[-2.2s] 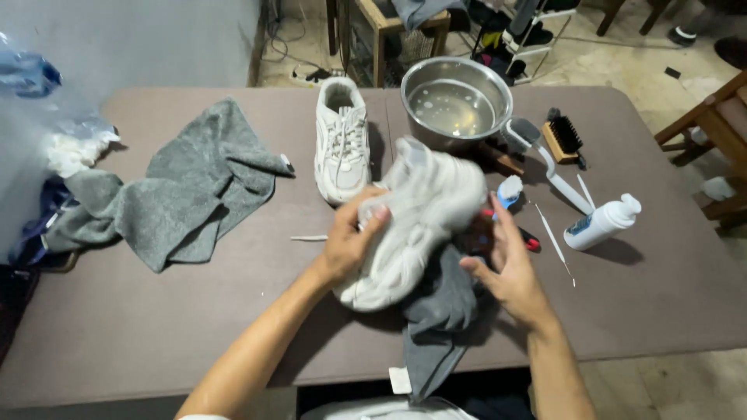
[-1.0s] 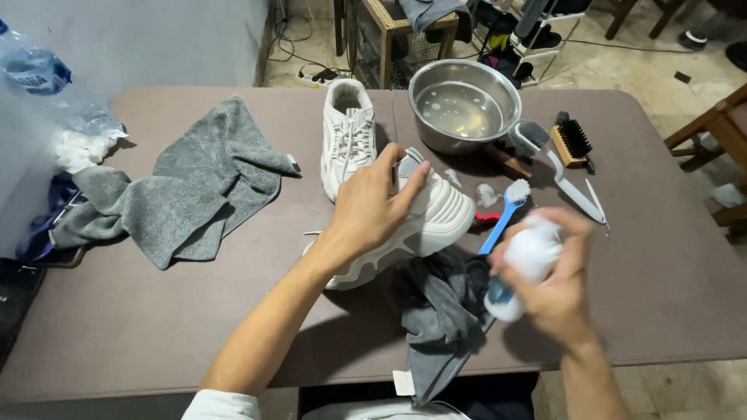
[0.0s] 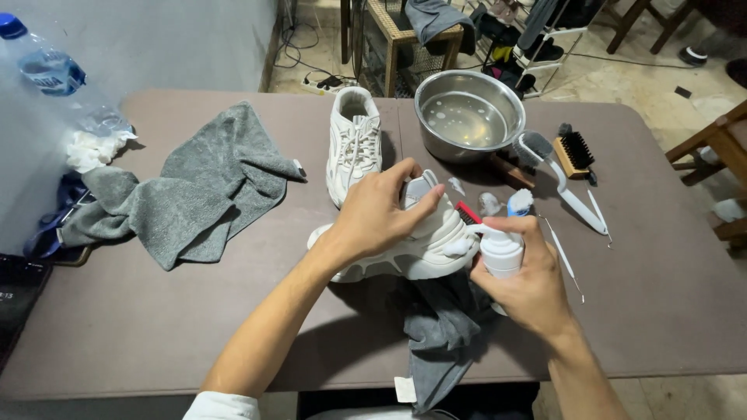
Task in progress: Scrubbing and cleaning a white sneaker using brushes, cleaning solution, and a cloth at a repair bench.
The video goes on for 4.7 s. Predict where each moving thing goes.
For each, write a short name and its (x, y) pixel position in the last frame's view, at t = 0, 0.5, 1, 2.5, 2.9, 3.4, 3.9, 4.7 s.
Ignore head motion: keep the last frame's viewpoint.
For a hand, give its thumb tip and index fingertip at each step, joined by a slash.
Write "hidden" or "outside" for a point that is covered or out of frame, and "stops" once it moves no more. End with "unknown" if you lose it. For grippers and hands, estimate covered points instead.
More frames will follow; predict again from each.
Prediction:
white chunky sneaker: (406, 236) (409, 227) (402, 218) (384, 225) (386, 238) (384, 247) (377, 235) (386, 226)
white pump bottle of cleaner: (501, 259) (588, 252) (619, 256) (628, 238) stops
blue long-handled brush: (518, 210) (518, 210) (518, 210) (575, 180) (557, 211) (555, 201) (542, 192) (554, 196)
left hand: (441, 195)/(419, 195) (425, 179)/(407, 188) (420, 166)/(380, 154) (416, 180)/(404, 162) (445, 195)/(439, 180) (445, 202)/(440, 189) (444, 197)/(441, 183) (434, 185)/(428, 175)
right hand: (479, 267)/(489, 224) (618, 216)/(592, 215) (652, 229)/(627, 229) (570, 184)/(579, 176) (495, 217)/(499, 186) (478, 217)/(499, 207) (467, 212)/(489, 202) (483, 210)/(495, 207)

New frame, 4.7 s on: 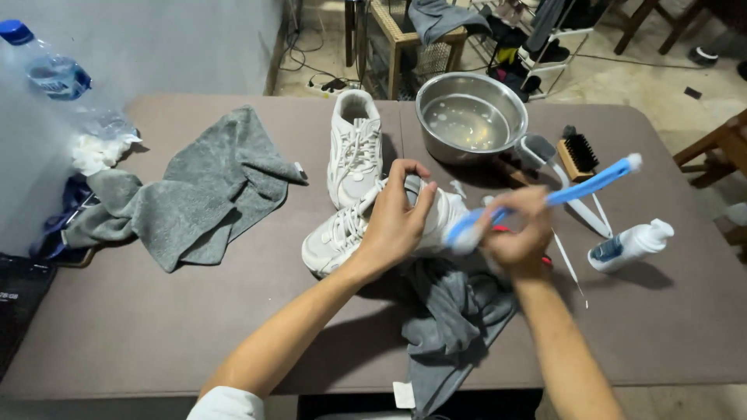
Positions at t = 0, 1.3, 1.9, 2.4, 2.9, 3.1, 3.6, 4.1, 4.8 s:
white chunky sneaker: (383, 229) (372, 239) (373, 241) (376, 241) (380, 243) (381, 246) (394, 239) (407, 240) (447, 248)
blue long-handled brush: (546, 201) (503, 221) (499, 210) (492, 218) (494, 218) (503, 202) (589, 210) (557, 228) (653, 251)
left hand: (431, 188)/(426, 178) (431, 226)/(411, 240) (428, 246)/(407, 260) (425, 247)/(406, 263) (428, 255)/(408, 270) (427, 252)/(407, 268) (419, 184)/(401, 185) (422, 180)/(407, 177) (455, 230)/(432, 220)
right hand: (481, 212)/(494, 210) (454, 242)/(458, 243) (462, 228)/(469, 225) (459, 231)/(458, 225) (461, 226)/(460, 221) (465, 210)/(464, 204) (485, 227)/(491, 228) (449, 245)/(458, 253) (538, 243)/(550, 233)

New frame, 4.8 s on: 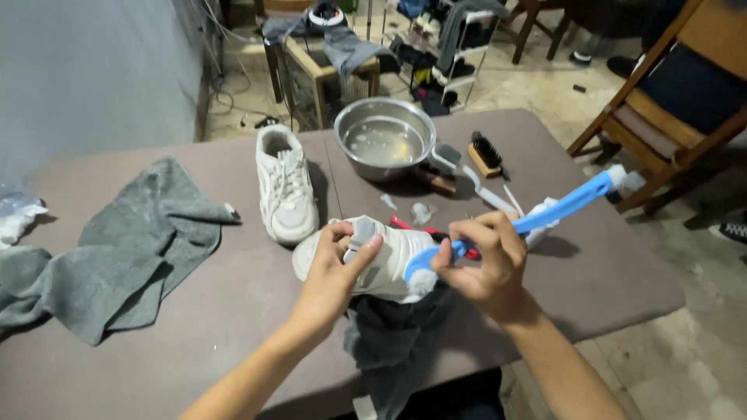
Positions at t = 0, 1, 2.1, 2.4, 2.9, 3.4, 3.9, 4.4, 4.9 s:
white chunky sneaker: (376, 259) (365, 288) (369, 250) (366, 252) (353, 244) (349, 244) (358, 249) (351, 246) (346, 250)
blue long-handled brush: (522, 225) (492, 241) (442, 231) (458, 216) (457, 234) (424, 252) (425, 241) (467, 229) (462, 221)
left hand: (377, 241)/(360, 236) (373, 299)/(351, 296) (372, 285)/(347, 294) (369, 281)/(343, 289) (365, 278)/(339, 291) (363, 277)/(338, 287) (364, 285)/(337, 290) (358, 270)/(338, 277) (358, 269)/(336, 282)
right hand: (449, 238)/(453, 227) (446, 259)/(444, 248) (400, 274)/(398, 263) (404, 261)/(401, 249) (405, 283)/(404, 277) (381, 293)/(375, 290) (384, 285)/(381, 273) (412, 264)/(415, 260) (399, 263)/(399, 254)

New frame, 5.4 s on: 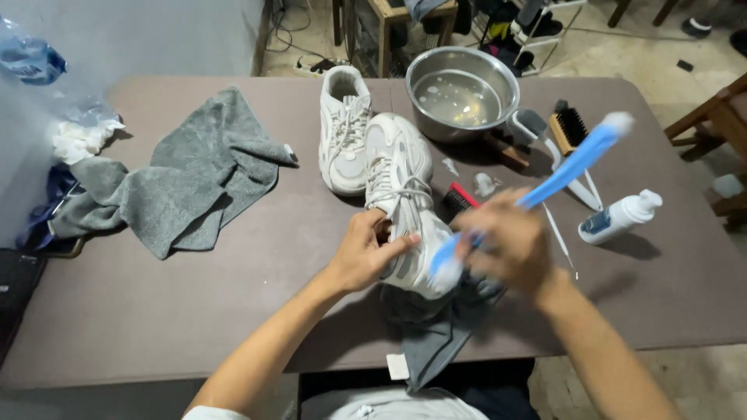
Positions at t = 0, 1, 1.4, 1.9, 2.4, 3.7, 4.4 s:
white chunky sneaker: (409, 205) (367, 175) (346, 160) (336, 154) (325, 152) (409, 210) (369, 258)
blue long-handled brush: (531, 201) (555, 230) stops
dark gray cloth: (434, 321) (430, 295) (487, 236) (423, 222) (415, 231) (468, 224) (467, 278)
left hand: (419, 233)/(393, 240) (361, 171)/(349, 173) (379, 192)/(368, 206) (399, 208)/(385, 237) (385, 200)/(371, 230) (410, 213)/(427, 180) (433, 262)/(415, 271)
right hand: (462, 230)/(465, 225) (425, 275)/(443, 226) (508, 229)/(526, 194) (422, 168)/(424, 132) (412, 188)/(406, 165) (459, 233)/(463, 210) (417, 195)/(414, 203)

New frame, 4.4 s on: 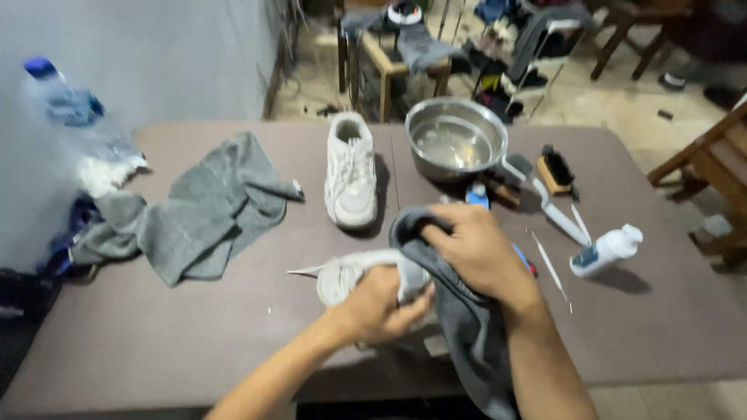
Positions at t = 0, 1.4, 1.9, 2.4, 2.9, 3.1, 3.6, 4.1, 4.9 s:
white chunky sneaker: (371, 283) (424, 261) (452, 225) (468, 228) (457, 241) (429, 254) (415, 261) (416, 264) (390, 280)
white pump bottle of cleaner: (605, 251) (605, 251) (605, 251) (605, 251) (600, 247) (589, 246) (459, 286) (475, 237) (527, 216)
left hand: (430, 288)/(414, 297) (446, 328)/(437, 317) (439, 316)/(440, 278) (466, 257)/(462, 268) (440, 251)/(440, 258) (411, 250)/(410, 262) (409, 249)/(396, 277) (410, 252)/(396, 277) (376, 274)/(370, 291)
right hand: (416, 226)/(413, 234) (493, 229)/(437, 244) (500, 287)/(473, 216) (480, 300)/(494, 232) (580, 244)/(625, 227) (576, 243)/(625, 206) (458, 308)/(437, 274) (470, 252)/(458, 216) (537, 184)/(525, 184)

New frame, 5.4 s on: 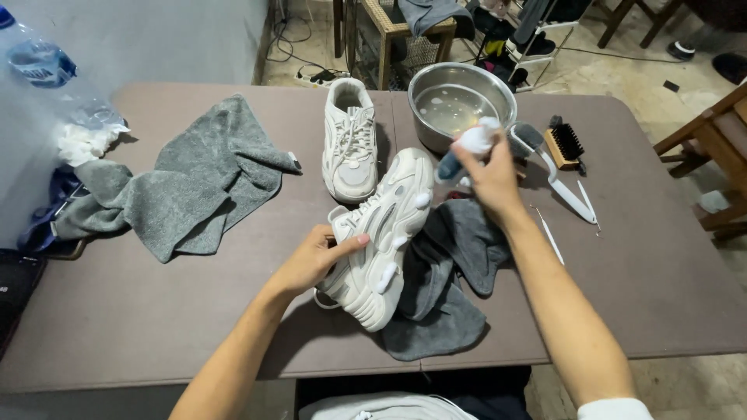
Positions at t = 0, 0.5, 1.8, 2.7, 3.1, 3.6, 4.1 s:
white chunky sneaker: (381, 239) (382, 242) (379, 245) (404, 235) (397, 231) (398, 239) (407, 245)
white pump bottle of cleaner: (467, 150) (457, 163) stops
blue long-handled brush: (493, 200) (493, 200) (509, 105) (503, 123) (472, 190) (482, 217) (491, 206)
left hand: (374, 239)/(364, 259) (379, 241)/(369, 256) (380, 263)/(383, 248) (407, 239)/(407, 243) (395, 231)/(401, 231) (402, 236)/(406, 245) (403, 250)/(418, 233)
right hand: (454, 149)/(475, 133) (495, 169)/(509, 162) (509, 117)/(499, 115) (524, 136)/(520, 99) (518, 202)/(515, 167) (501, 224)/(482, 206) (510, 208)/(476, 205)

